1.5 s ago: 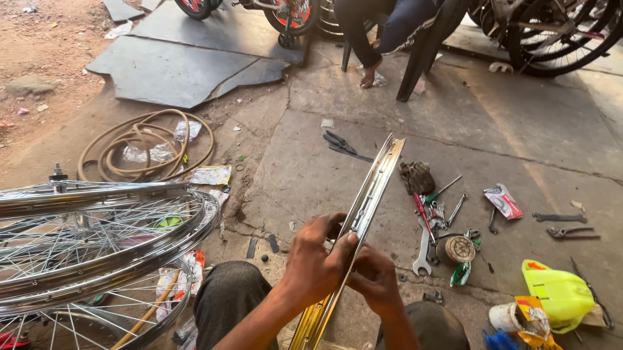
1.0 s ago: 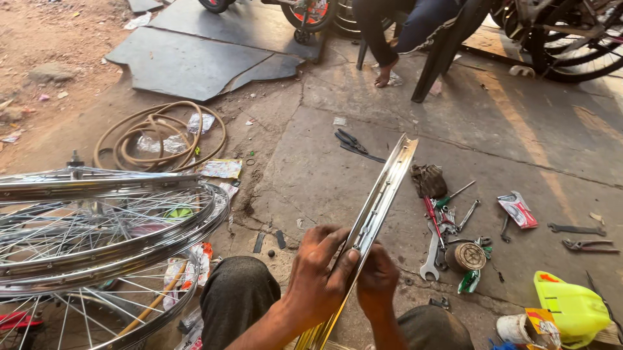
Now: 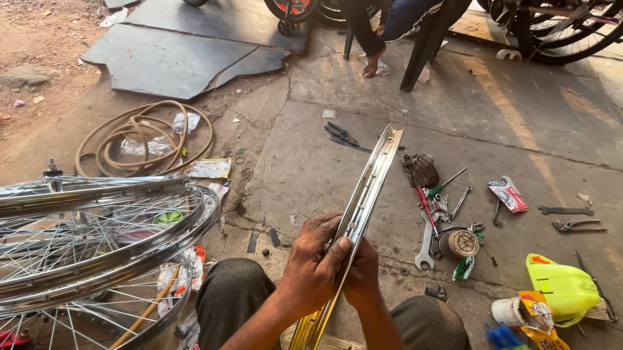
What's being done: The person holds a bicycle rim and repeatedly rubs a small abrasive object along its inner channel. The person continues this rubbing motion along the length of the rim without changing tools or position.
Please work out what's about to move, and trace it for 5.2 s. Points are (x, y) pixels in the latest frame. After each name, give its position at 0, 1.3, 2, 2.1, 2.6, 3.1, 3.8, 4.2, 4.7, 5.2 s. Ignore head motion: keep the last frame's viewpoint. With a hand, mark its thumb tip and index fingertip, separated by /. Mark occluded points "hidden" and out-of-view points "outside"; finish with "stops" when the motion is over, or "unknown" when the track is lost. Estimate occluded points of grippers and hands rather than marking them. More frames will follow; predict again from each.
left hand: (344, 238)/(350, 218) (341, 243)/(345, 223) (341, 242)/(346, 225) (342, 243)/(348, 226) (337, 239)/(341, 223) (336, 241)/(341, 226) (342, 246)/(346, 227) (345, 250)/(349, 231) (346, 251)/(351, 231) (339, 245)/(342, 223)
right hand: (332, 253)/(334, 237) (327, 262)/(326, 249) (351, 269)/(351, 260) (342, 257)/(345, 244) (339, 263)/(338, 257) (347, 260)/(346, 254) (349, 266)/(349, 260) (326, 251)/(332, 248) (349, 247)/(357, 246) (341, 263)/(345, 248)

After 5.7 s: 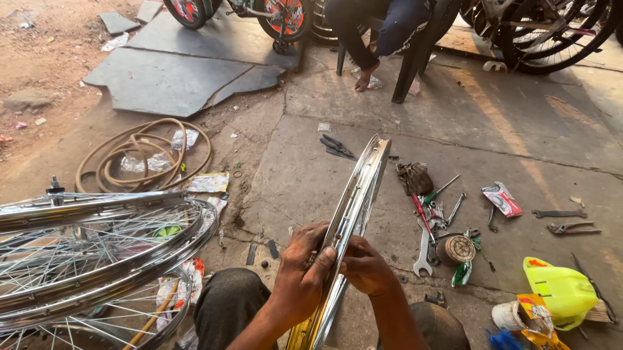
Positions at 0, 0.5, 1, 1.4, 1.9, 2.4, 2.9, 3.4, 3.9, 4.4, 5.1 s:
left hand: (329, 248)/(334, 228) (325, 246)/(330, 226) (307, 235)/(317, 219) (307, 240)/(318, 222) (326, 252)/(328, 234) (324, 251)/(331, 234) (334, 252)/(339, 233) (327, 250)/(332, 233) (320, 262)/(326, 234) (323, 257)/(330, 231) (336, 245)/(341, 228)
right hand: (341, 260)/(332, 248) (323, 269)/(325, 247) (313, 254)/(314, 240) (345, 263)/(336, 246) (326, 264)/(328, 245) (324, 266)/(323, 246) (319, 267)/(315, 255) (325, 249)/(333, 245) (347, 253)/(338, 243) (333, 237)/(344, 238) (346, 254)/(343, 245)

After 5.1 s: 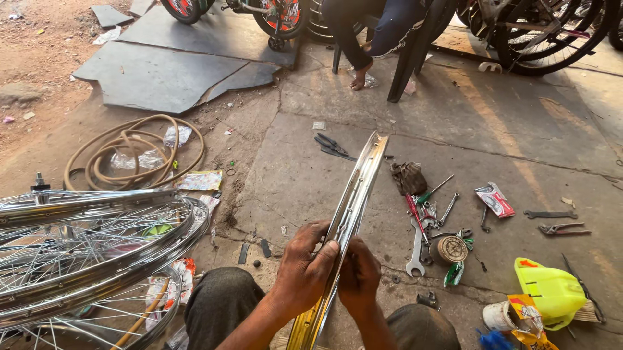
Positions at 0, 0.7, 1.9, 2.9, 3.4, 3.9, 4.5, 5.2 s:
left hand: (331, 244)/(336, 227) (329, 246)/(333, 231) (334, 252)/(338, 232) (333, 254)/(336, 234) (330, 245)/(334, 227) (337, 245)/(339, 225) (336, 245)/(335, 225) (328, 264)/(331, 243)
right hand: (342, 253)/(339, 244) (346, 249)/(334, 238) (333, 262)/(334, 249) (335, 243)/(344, 247) (348, 244)/(336, 236) (335, 236)/(345, 239) (348, 258)/(339, 232) (336, 260)/(337, 246)

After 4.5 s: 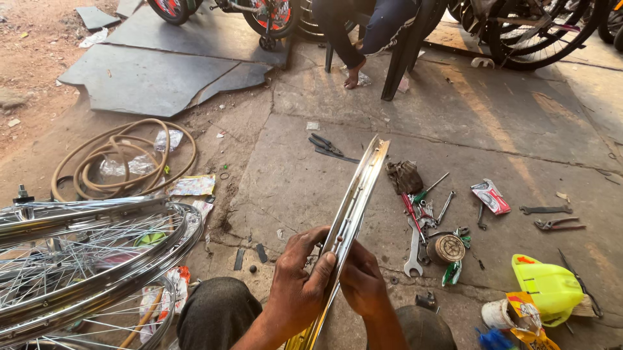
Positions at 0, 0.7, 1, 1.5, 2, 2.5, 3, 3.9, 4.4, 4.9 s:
chrome bicycle wheel rim: (344, 231) (346, 235) (345, 236) (337, 228) (334, 228) (341, 229) (349, 229) stops
left hand: (330, 254)/(329, 232) (323, 274)/(325, 251) (318, 285)/(323, 270) (326, 248)/(326, 232) (325, 252)/(326, 233) (331, 250)/(334, 231) (338, 252)/(343, 235) (342, 255)/(344, 236) (343, 255)/(348, 235) (339, 251)/(347, 234)
right hand: (343, 265)/(333, 239) (331, 267)/(332, 253) (347, 256)/(349, 249) (341, 268)/(340, 254) (328, 271)/(326, 248) (327, 263)/(330, 255) (334, 250)/(341, 244) (336, 247)/(346, 247) (359, 277)/(347, 253) (338, 254)/(348, 247)

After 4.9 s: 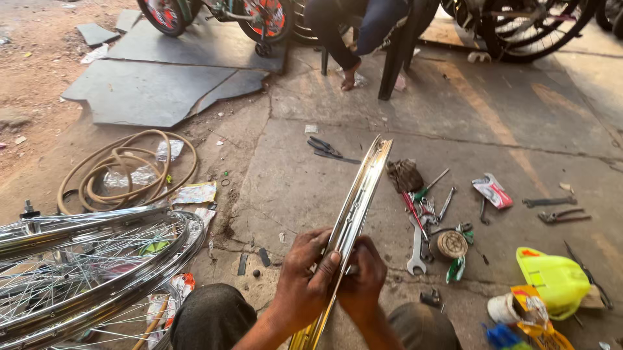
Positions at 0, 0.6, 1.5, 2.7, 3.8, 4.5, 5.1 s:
small metal spoke tool: (351, 269) hidden hidden hidden hidden hidden (382, 244)
left hand: (335, 252)/(343, 235) (326, 265)/(333, 232) (335, 255)/(340, 238) (336, 253)/(341, 235) (332, 253)/(340, 234) (337, 257)/(343, 237) (341, 267)/(345, 259)
right hand: (336, 255)/(345, 248) (350, 262)/(348, 243) (333, 272)/(335, 255) (334, 271)/(334, 247) (347, 268)/(345, 257) (338, 254)/(340, 246) (374, 255)/(379, 249)

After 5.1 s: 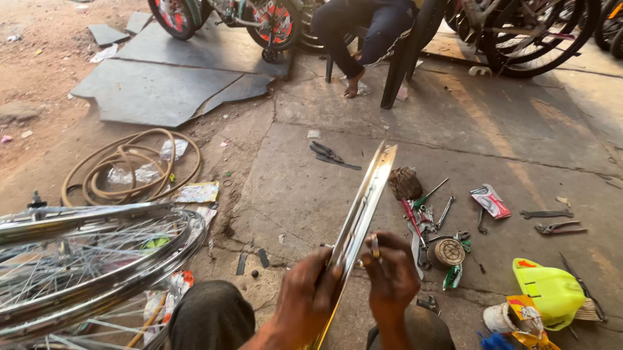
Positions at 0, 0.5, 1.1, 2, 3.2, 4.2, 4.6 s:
chrome bicycle wheel rim: (351, 239) (340, 238) (346, 237) (343, 239) (339, 242) stops
left hand: (334, 268)/(338, 261) (329, 254)/(330, 237) (332, 256)/(334, 238) (332, 259)/(329, 232) (328, 262)/(330, 240) stops
right hand: (367, 257)/(372, 252) (343, 260)/(334, 245) (331, 249)/(338, 245) (346, 268)/(340, 252) (317, 263)/(323, 256) (334, 257)/(341, 258) (345, 263)/(339, 252)

